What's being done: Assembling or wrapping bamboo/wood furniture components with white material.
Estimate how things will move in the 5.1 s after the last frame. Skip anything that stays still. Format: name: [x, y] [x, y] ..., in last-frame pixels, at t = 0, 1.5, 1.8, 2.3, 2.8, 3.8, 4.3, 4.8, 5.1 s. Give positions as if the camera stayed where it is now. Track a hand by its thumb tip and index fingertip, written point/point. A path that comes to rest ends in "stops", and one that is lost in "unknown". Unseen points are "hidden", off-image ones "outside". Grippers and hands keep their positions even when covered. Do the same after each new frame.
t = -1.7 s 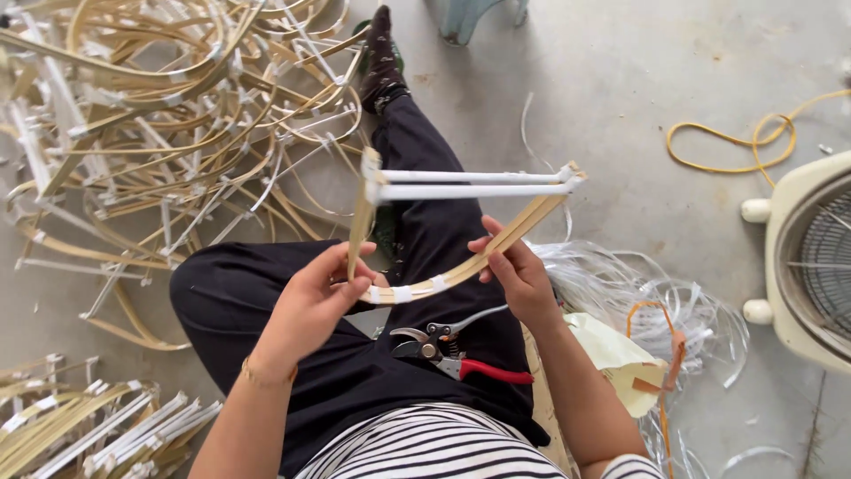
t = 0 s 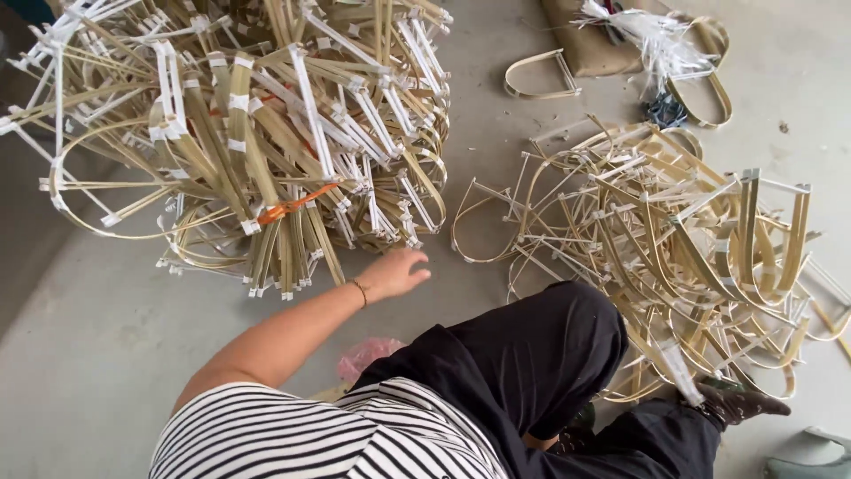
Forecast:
left hand: [428, 274]/[426, 260] [469, 280]/[472, 269] [456, 285]/[456, 275] [476, 299]/[479, 288] [462, 320]/[461, 310] [559, 214]/[555, 186] [552, 295]/[552, 284] [516, 335]/[511, 330] [532, 405]/[522, 398]
right hand: [621, 465]/[617, 451] outside outside outside outside [741, 402]/[755, 386] unknown

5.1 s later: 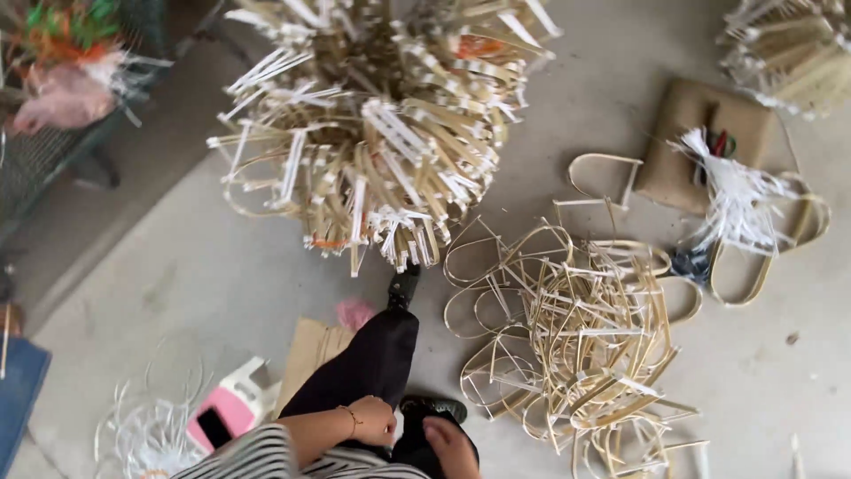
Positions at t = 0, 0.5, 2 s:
bundle of bamboo frames tied with orange string: [372, 120] [395, 197] [362, 226]
left hand: [388, 433]/[386, 424] [412, 295]/[411, 290] [361, 316]/[354, 317]
right hand: [430, 434]/[429, 423] outside/[500, 477] outside

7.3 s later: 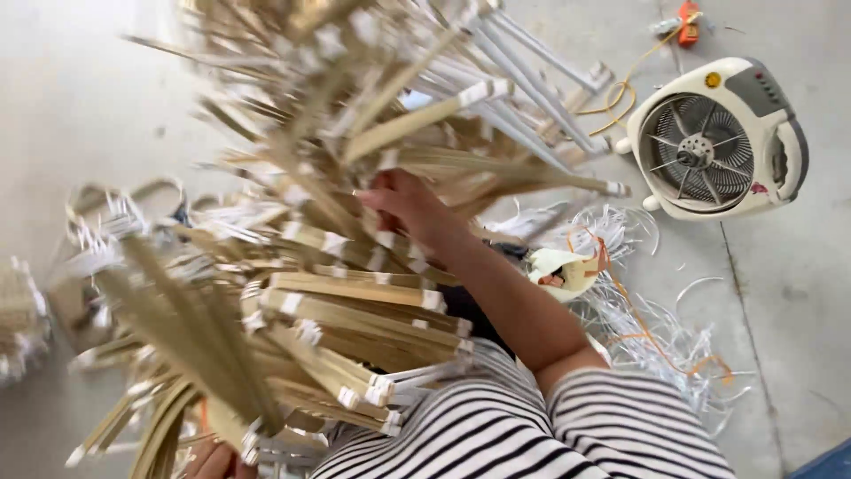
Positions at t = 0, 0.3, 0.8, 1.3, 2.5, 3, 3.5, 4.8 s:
bundle of bamboo frames tied with orange string: [332, 239] [471, 186] [541, 122] [484, 150] stops
left hand: [252, 428]/[250, 417] [351, 296]/[352, 293] [458, 151]/[456, 161] [471, 147]/[468, 140] [344, 379]/[347, 384] [352, 365]/[355, 382] [395, 311]/[390, 311] [344, 217]/[336, 209]
right hand: [365, 197]/[379, 204] [510, 153]/[510, 162] [599, 115]/[598, 129] [566, 194]/[564, 198] [488, 198]/[488, 200] [461, 267]/[468, 272] [418, 255]/[416, 240] [433, 198]/[435, 185]

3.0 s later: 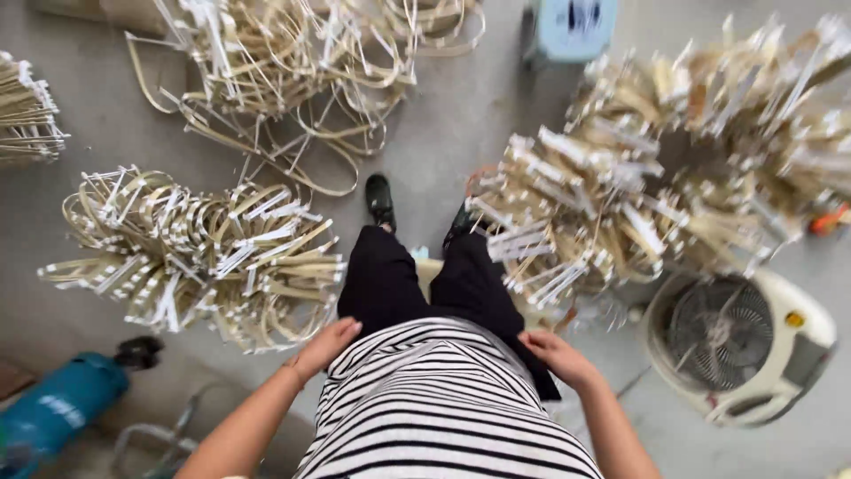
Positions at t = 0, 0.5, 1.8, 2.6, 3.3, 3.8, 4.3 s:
bundle of bamboo frames tied with orange string: [658, 173] [658, 173] [658, 173] [655, 199] [654, 229] [654, 229] [666, 220]
red-handled pruning shears: hidden hidden hidden hidden [594, 258] [621, 255] [595, 240]
left hand: [364, 318]/[356, 329] [442, 276]/[440, 269] [493, 148]/[496, 128] [461, 133]/[456, 123] [469, 121]/[465, 111] [572, 242]/[604, 242] [650, 179]/[667, 181]
right hand: [520, 348]/[521, 353] [502, 299]/[517, 276] [579, 253]/[597, 246] [613, 144]/[643, 128] [540, 254]/[544, 252] [600, 259]/[591, 254] [568, 240]/[576, 233]

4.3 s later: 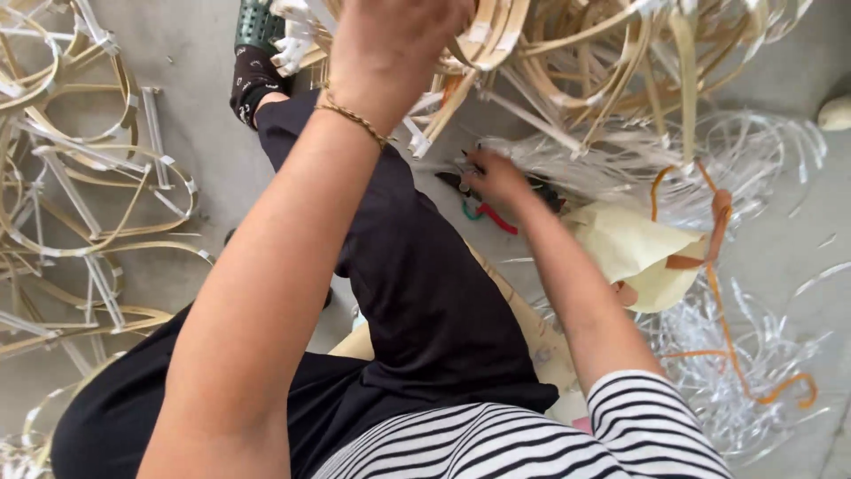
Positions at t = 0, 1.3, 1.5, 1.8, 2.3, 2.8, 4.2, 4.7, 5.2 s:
bundle of bamboo frames tied with orange string: [532, 53] [508, 15] [518, 12] [536, 7] [531, 2] outside stops
red-handled pruning shears: [479, 194] [555, 194] stops
green-handled scissors: [469, 205] [469, 205] [469, 205] [458, 189] [514, 170] [542, 75] [566, 12] [519, 178] [528, 277]
left hand: [435, 39]/[460, 5] [436, 44]/outside [431, 50]/[454, 5] [442, 52]/[456, 6] [445, 66]/[451, 32] [328, 238]/[324, 200] [282, 280]/[262, 251] [277, 280]/[256, 252] [279, 282]/[256, 257]
right hand: [475, 172]/[476, 151] [491, 174]/[491, 153] [486, 179]/[486, 152] [480, 190]/[480, 170] [533, 165]/[521, 149] [560, 35]/[520, 67] outside/[543, 17] [514, 174]/[517, 143] [608, 79]/[591, 73]

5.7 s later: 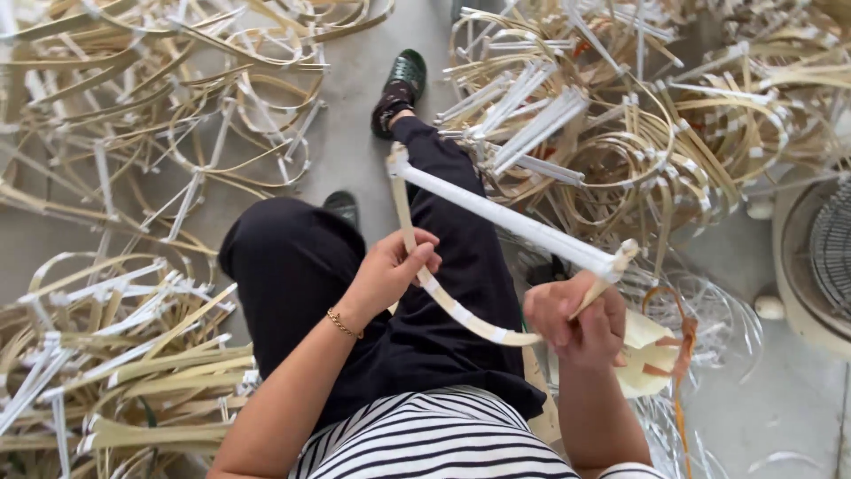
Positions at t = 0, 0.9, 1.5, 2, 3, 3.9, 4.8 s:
red-handled pruning shears: hidden hidden hidden hidden hidden [575, 285] [543, 271]
U-shaped bamboo frame with white crossbars: [503, 259] [449, 228] [453, 201] [400, 240] [321, 291] [316, 276] [321, 309]
left hand: [433, 254]/[435, 237] [317, 248]/[309, 212] [351, 252]/[339, 211] [333, 223]/[323, 198] [299, 193]/[315, 188] [381, 243]/[395, 249] [379, 248]/[395, 251]
right hand: [599, 306]/[565, 315] [473, 226]/[467, 212] [466, 220]/[457, 204] [463, 235]/[455, 217] [470, 234]/[444, 233] [540, 305]/[559, 294] [566, 270]/[564, 251]

